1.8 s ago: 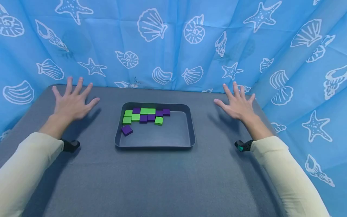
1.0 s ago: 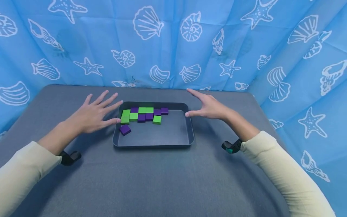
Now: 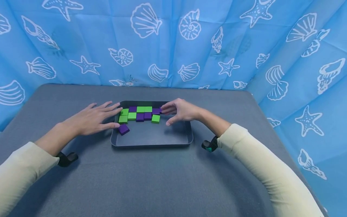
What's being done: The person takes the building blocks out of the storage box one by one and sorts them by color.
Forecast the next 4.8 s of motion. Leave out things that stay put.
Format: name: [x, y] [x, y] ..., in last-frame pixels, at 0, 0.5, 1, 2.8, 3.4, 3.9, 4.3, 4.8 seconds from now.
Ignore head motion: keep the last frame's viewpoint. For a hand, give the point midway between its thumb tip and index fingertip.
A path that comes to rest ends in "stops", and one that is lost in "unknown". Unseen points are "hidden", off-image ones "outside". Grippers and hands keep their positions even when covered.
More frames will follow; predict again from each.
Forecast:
green block: [156, 119] [156, 119] [157, 120] [194, 103] [196, 111] stops
right hand: [167, 117] [163, 118] [161, 118] [198, 101] [202, 109] [201, 110] [200, 106] [183, 101]

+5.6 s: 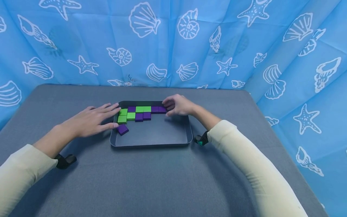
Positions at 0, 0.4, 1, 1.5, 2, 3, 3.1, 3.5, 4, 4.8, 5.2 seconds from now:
purple block: [162, 110] [162, 111] [162, 112] [163, 109] [171, 104] [203, 105] [204, 108] [203, 117] [199, 125] stops
right hand: [168, 110] [166, 110] [167, 109] [168, 107] [176, 102] [209, 103] [210, 106] [208, 115] [205, 124] [201, 118] [186, 106]

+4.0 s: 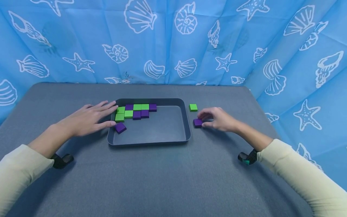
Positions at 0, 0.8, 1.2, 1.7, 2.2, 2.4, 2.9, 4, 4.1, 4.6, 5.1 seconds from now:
purple block: [153, 108] [153, 108] [153, 108] [153, 108] [153, 108] [153, 108] [153, 108] [154, 109] [156, 108] [173, 106] [194, 109]
right hand: [204, 122] [200, 116] [184, 104] [167, 105] [158, 106] [157, 107] [158, 107] [160, 106] [162, 105] [179, 104] [200, 107]

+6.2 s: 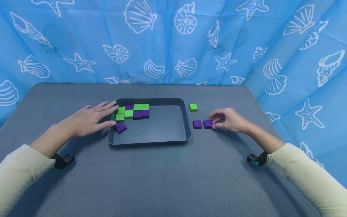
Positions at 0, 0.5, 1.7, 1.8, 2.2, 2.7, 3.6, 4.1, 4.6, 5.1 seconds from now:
purple block: [145, 114] [145, 114] [145, 114] [145, 114] [145, 114] [145, 114] [145, 114] [144, 116] [145, 116] [158, 112]
right hand: [215, 123] [215, 123] [201, 108] [198, 106] [186, 104] [169, 107] [152, 114] [150, 115] [150, 115] [162, 110]

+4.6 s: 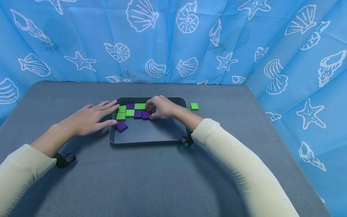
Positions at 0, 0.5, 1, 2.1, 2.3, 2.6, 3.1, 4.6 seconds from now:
purple block: [146, 115] [159, 111] [182, 108] [219, 119] [220, 122] stops
right hand: [151, 114] [164, 109] [186, 107] [226, 118] [226, 120] [225, 122] [224, 120] [158, 105]

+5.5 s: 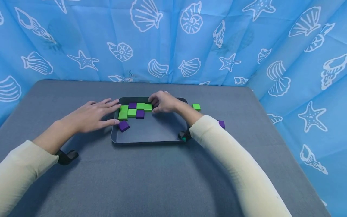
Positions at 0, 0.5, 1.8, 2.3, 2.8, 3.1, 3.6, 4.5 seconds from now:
green block: [148, 107] [148, 108] [178, 99] [201, 97] [208, 104] [207, 108] stops
right hand: [154, 107] [153, 106] [184, 97] [207, 97] [214, 104] [214, 107] [212, 105] [174, 100]

